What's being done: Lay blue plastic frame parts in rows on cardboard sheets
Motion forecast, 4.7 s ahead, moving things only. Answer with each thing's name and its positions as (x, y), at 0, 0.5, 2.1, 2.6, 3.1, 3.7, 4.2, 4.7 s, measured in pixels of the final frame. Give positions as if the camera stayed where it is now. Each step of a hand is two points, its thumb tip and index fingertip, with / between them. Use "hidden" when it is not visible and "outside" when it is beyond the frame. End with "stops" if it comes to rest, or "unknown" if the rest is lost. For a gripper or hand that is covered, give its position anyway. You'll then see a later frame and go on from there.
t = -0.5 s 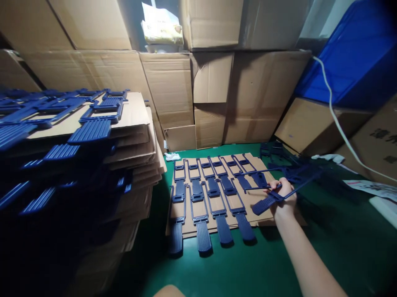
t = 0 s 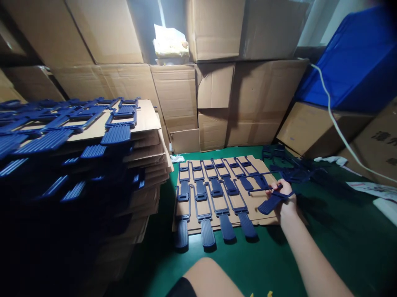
blue plastic frame part: (274, 200) (261, 178) (263, 209) (251, 203) stops
blue plastic frame part: (294, 180) (284, 190) (312, 253) (279, 247) (263, 190) (253, 184) (268, 197) (281, 208)
right hand: (278, 178)/(279, 184) (262, 178)/(266, 190) (280, 229)/(284, 219) (271, 241)/(270, 219) (257, 195)/(269, 178) (252, 196)/(258, 184) unknown

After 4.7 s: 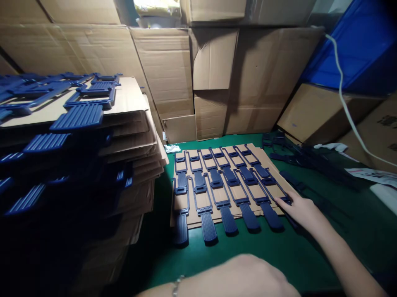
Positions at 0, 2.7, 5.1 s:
cardboard sheet with rows of blue parts: (226, 186) (251, 184) outside
blue plastic frame part: (261, 198) (282, 200) (3, 43)
blue plastic frame part: (282, 198) (299, 198) (87, 41)
left hand: outside (193, 203)/(196, 202) unknown
right hand: (276, 198)/(283, 193) (303, 184)/(298, 182) (135, 37)/(113, 33)

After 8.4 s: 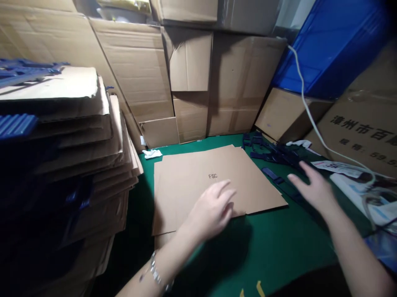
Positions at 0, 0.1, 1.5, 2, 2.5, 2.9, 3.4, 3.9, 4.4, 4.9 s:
blue plastic frame part: (278, 181) (278, 181) (211, 187) (211, 187) (211, 188) (210, 187) (194, 185) (193, 188) (180, 176) (171, 171)
blue plastic frame part: hidden hidden hidden hidden hidden (274, 158) (238, 163) (226, 169) stops
blue plastic frame part: hidden hidden hidden hidden hidden (269, 164) (236, 177) (224, 172) stops
blue plastic frame part: hidden hidden hidden hidden hidden (274, 160) (239, 170) (237, 181) (232, 179) (232, 179)
blue plastic frame part: hidden hidden hidden hidden hidden (282, 171) (272, 189) stops
right hand: (291, 176)/(299, 165) (285, 182)/(294, 171) unknown

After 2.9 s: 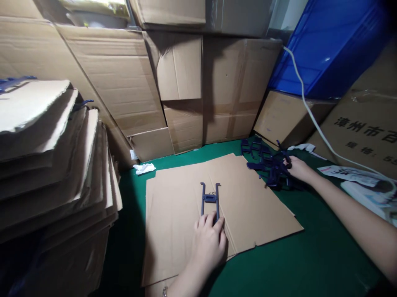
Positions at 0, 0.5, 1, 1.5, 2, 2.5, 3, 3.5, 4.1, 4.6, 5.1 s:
blue plastic frame part: (210, 206) (192, 204) (191, 209) (176, 195) (166, 190) (165, 193) (164, 194) (164, 193) (165, 193) (165, 193) (165, 197)
blue plastic frame part: (278, 167) (240, 176) (227, 186) (230, 188) (230, 188) (229, 187) (227, 184) (193, 200) (188, 189) stops
blue plastic frame part: (274, 176) (240, 198) (225, 197) (225, 197) (225, 197) (225, 197) (225, 197) (225, 197) (225, 197) (225, 197) (233, 197)
blue plastic frame part: (280, 172) (243, 193) (243, 217) (237, 229) (237, 229) (237, 229) (237, 229) (237, 229) (237, 229) (237, 229) (253, 199)
blue plastic frame part: (288, 181) (282, 209) stops
left hand: (218, 229)/(223, 217) (210, 221)/(205, 205) (235, 292)/(237, 296) (182, 222)/(182, 204) (176, 204)/(174, 194) (176, 210)/(174, 201) (176, 211)/(174, 201) (177, 221)/(170, 199) (172, 218)/(170, 200) (172, 218)/(170, 198) (214, 207)/(213, 210)
right hand: (285, 166)/(284, 167) (248, 180)/(239, 176) (235, 193)/(223, 186) (208, 216)/(199, 213) (249, 201)/(236, 185) (247, 194)/(239, 182) (242, 185)/(241, 186) (196, 216)/(200, 194) (191, 213)/(186, 203) (213, 204)/(202, 197) (251, 186)/(241, 184)

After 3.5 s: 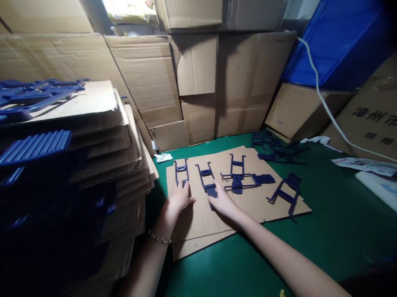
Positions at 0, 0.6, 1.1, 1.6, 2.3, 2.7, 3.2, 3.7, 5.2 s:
blue plastic frame part: (208, 181) (202, 173) stops
blue plastic frame part: (237, 174) (237, 174) (237, 174) (244, 174) (237, 161) (232, 170) (224, 170) (218, 170) (215, 168)
blue plastic frame part: (251, 181) (251, 181) (251, 181) (262, 175) (282, 158) (275, 159) (256, 163) hidden (230, 169)
left hand: (193, 199)/(187, 181) (189, 196)/(187, 182) (189, 196)/(187, 180) (227, 186)/(225, 190) (234, 175)/(232, 163) (246, 192)/(242, 184) (236, 192)/(234, 185) (231, 191)/(229, 182) (230, 186)/(232, 180)
right hand: (210, 194)/(213, 178) (206, 192)/(201, 185) (225, 184)/(215, 179) (260, 171)/(251, 170) (262, 159)/(265, 157) (260, 161)/(263, 159) (247, 165)/(249, 163) unknown

